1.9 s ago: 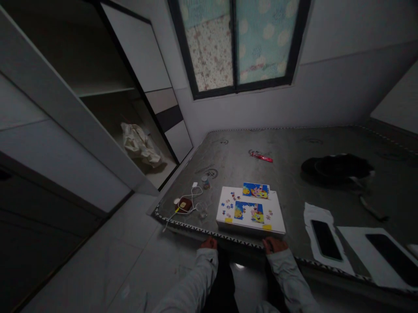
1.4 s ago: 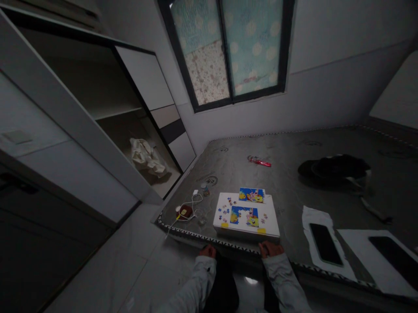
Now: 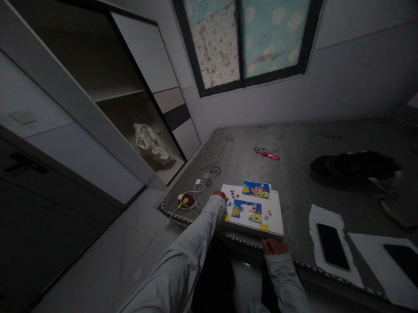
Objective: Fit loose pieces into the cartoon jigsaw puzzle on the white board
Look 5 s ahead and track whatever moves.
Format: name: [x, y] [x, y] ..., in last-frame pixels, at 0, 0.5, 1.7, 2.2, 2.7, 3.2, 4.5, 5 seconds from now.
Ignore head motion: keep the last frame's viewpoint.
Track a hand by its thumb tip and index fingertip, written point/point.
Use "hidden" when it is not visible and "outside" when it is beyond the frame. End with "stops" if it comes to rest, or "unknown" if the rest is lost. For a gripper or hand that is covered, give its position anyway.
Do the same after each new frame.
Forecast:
pale pink jigsaw piece: hidden hidden hidden hidden [226, 209] hidden [246, 297] [242, 291]
right hand: [263, 240]/[264, 245] [263, 239]/[263, 245] [264, 239]/[264, 246] [264, 239]/[264, 246] [264, 241]/[264, 247] [255, 257]/[256, 251] [238, 302]/[247, 295] [234, 293]/[243, 283]

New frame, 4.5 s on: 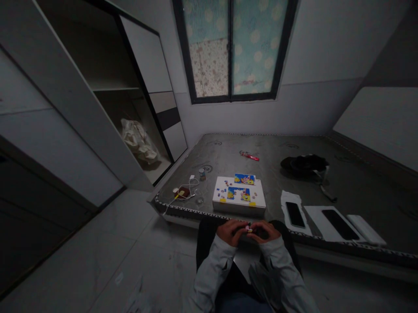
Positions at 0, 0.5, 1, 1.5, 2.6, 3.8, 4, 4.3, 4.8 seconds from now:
pale pink jigsaw piece: [249, 229] [246, 227] [244, 224] [244, 220] [240, 212] hidden hidden hidden hidden
left hand: [246, 227]/[248, 224] [242, 226]/[245, 223] [243, 225]/[243, 224] [241, 219]/[242, 217] [238, 213]/[239, 211] [220, 186]/[221, 187] stops
right hand: [245, 230]/[249, 230] [241, 229]/[244, 226] [244, 225]/[242, 223] [243, 221]/[243, 221] [240, 211]/[241, 214] [254, 215]/[253, 224] unknown

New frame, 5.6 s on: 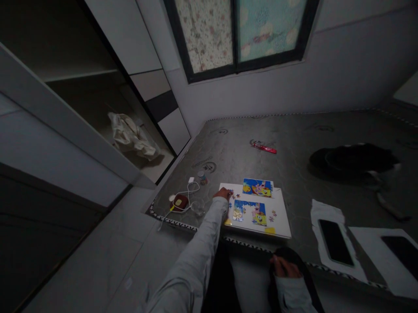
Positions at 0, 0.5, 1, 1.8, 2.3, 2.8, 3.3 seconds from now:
purple-pink jigsaw piece: [233, 196] [232, 195] [233, 196] [260, 276] [271, 305] [279, 299] [271, 287]
right hand: [274, 259]/[269, 263] [275, 259]/[270, 262] [275, 256]/[270, 260] [263, 272]/[258, 257] [266, 294]/[266, 270] [275, 287]/[272, 267] [271, 277]/[265, 260]

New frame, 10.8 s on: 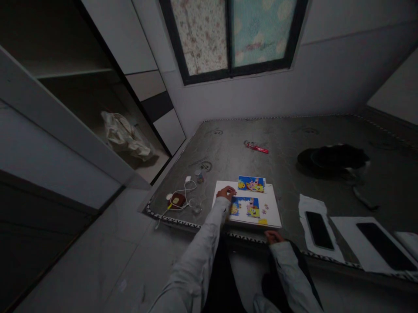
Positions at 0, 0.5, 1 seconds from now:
pink patterned jigsaw piece: [233, 192] [241, 216] [244, 239]
left hand: [234, 193]/[235, 193] [239, 216]/[241, 212] [242, 236]/[243, 234]

